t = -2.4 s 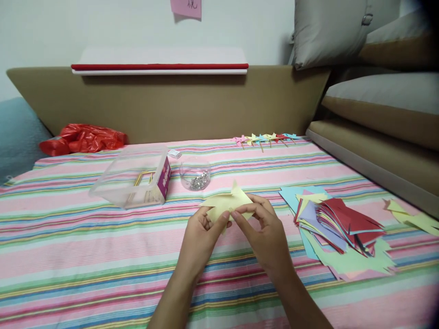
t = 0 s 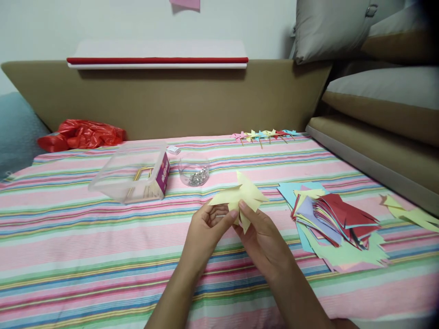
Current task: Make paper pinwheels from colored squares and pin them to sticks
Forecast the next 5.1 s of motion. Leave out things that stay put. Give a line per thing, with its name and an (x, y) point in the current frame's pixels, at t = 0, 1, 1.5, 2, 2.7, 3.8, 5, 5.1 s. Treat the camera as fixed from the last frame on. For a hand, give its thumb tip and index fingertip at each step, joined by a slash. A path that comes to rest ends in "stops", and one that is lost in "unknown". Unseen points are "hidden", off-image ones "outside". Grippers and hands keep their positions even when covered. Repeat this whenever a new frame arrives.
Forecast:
yellow paper pinwheel: (239, 199) (221, 195) (228, 196) (230, 197) (227, 196) (238, 211) (231, 200) (223, 197)
left hand: (238, 210)/(235, 199) (221, 199)/(220, 206) (230, 202)/(229, 203) (233, 204)/(229, 196) (229, 202)/(227, 199) (238, 218)/(232, 224) (226, 201)/(227, 204) (221, 198)/(221, 201)
right hand: (241, 200)/(232, 198) (232, 210)/(228, 213) (234, 206)/(234, 209) (234, 205)/(237, 209) (230, 209)/(233, 210) (239, 216)/(232, 208) (240, 203)/(235, 196) (245, 201)/(244, 190)

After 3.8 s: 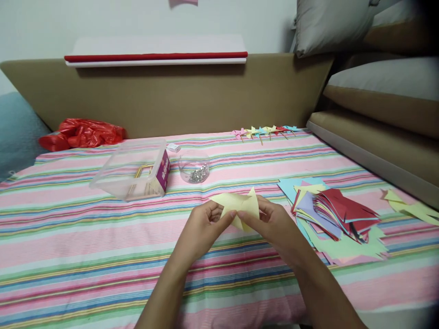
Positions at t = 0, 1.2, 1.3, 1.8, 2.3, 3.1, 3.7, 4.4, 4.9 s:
yellow paper pinwheel: (237, 207) (230, 196) (222, 193) (219, 192) (228, 194) (230, 196) (230, 194) (224, 193) (237, 206)
left hand: (237, 213)/(232, 219) (226, 197)/(226, 200) (220, 194)/(221, 197) (218, 193)/(218, 198) (228, 198)/(225, 203) (231, 198)/(227, 206) (232, 199)/(227, 206) (223, 195)/(221, 203) (235, 206)/(233, 210)
right hand: (239, 211)/(232, 203) (239, 198)/(234, 192) (244, 197)/(243, 185) (233, 205)/(230, 205) (234, 203)/(235, 205) (233, 202)/(236, 205) (233, 202)/(235, 206) (238, 203)/(246, 202) (239, 208)/(234, 201)

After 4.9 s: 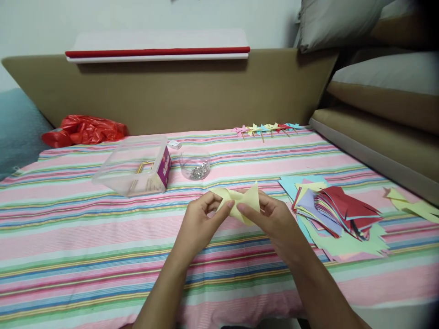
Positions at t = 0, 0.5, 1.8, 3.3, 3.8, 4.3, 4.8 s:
yellow paper pinwheel: (237, 202) (243, 192) (243, 192) (239, 194) (221, 193) (220, 193) (229, 193)
left hand: (234, 202)/(233, 206) (231, 196)/(231, 192) (240, 200)/(239, 197) (237, 198)/(232, 195) (220, 191)/(222, 193) (221, 192)/(222, 197) (231, 195)/(231, 195)
right hand: (239, 204)/(234, 197) (244, 194)/(238, 190) (243, 194)/(239, 191) (241, 195)/(234, 192) (241, 197)/(246, 181) (233, 200)/(230, 203) (234, 198)/(238, 203)

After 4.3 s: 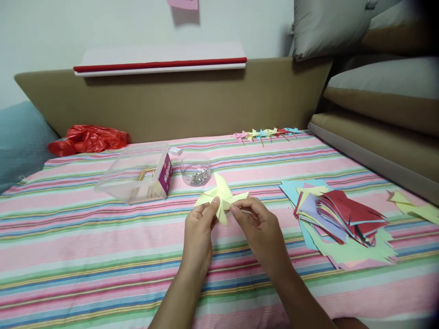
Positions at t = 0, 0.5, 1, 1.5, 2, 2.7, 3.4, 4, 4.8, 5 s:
yellow paper pinwheel: (221, 199) (229, 199) (231, 200) (158, 184) (126, 190) (126, 191) (158, 187) (191, 188) (224, 198) (227, 198)
small metal pin: hidden hidden hidden hidden hidden hidden (247, 208) (241, 208) (227, 209) (229, 207)
left hand: (222, 197)/(223, 203) (232, 201)/(232, 201) (232, 201)/(232, 208) (160, 183)/(162, 183) (125, 188)/(131, 187) (123, 190)/(132, 191) (156, 185)/(162, 186) (191, 187)/(195, 190) (225, 201)/(218, 217) (228, 201)/(223, 212)
right hand: (234, 206)/(231, 209) (234, 204)/(239, 209) (234, 205)/(238, 211) (242, 190)/(242, 193) (193, 173)/(192, 172) (190, 173)/(192, 170) (252, 206)/(245, 201) (248, 221)/(244, 208) (233, 210)/(230, 212) (235, 209)/(230, 211)

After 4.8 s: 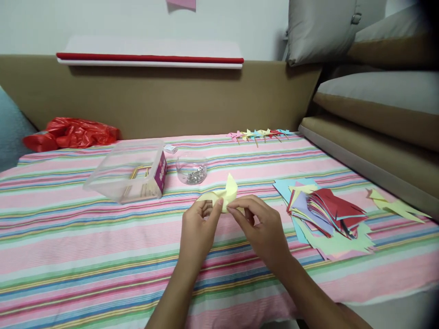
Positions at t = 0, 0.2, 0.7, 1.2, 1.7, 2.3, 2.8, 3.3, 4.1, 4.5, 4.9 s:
yellow paper pinwheel: (224, 196) (226, 196) (226, 196) (228, 197) (231, 199) (232, 198) stops
left hand: (224, 199)/(217, 215) (227, 199)/(222, 210) (228, 201)/(227, 209) (229, 203)/(228, 209) (228, 206)/(230, 206) (229, 205)/(231, 206) (230, 206)/(231, 207) (230, 207)/(231, 206) (230, 207)/(232, 207) (234, 208)/(232, 205) (234, 208)/(233, 206)
right hand: (233, 208)/(230, 210) (235, 207)/(230, 209) (235, 206)/(229, 207) (235, 206)/(230, 207) (233, 206)/(232, 207) (234, 203)/(234, 205) (235, 203)/(242, 194) (233, 202)/(231, 202) stops

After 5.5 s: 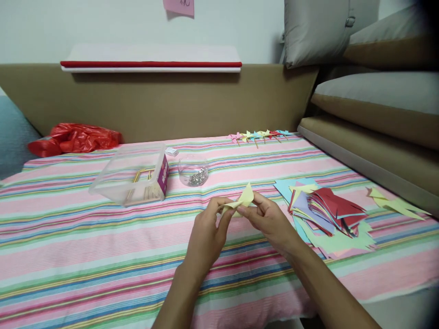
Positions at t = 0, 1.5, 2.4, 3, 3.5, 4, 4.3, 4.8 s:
yellow paper pinwheel: (238, 202) (239, 210) (231, 200) (230, 201) (238, 191) (244, 187) (242, 189) (242, 191)
left hand: (232, 210)/(235, 205) (231, 213)/(232, 212) (218, 206)/(224, 203) (216, 212)/(221, 196) (143, 171)/(139, 171) (152, 187)/(147, 186) (151, 187)/(147, 186) (144, 160)/(137, 159)
right hand: (237, 205)/(235, 202) (239, 211)/(238, 209) (229, 204)/(229, 199) (229, 203)/(231, 200) (238, 193)/(244, 200) (244, 189)/(249, 198) stops

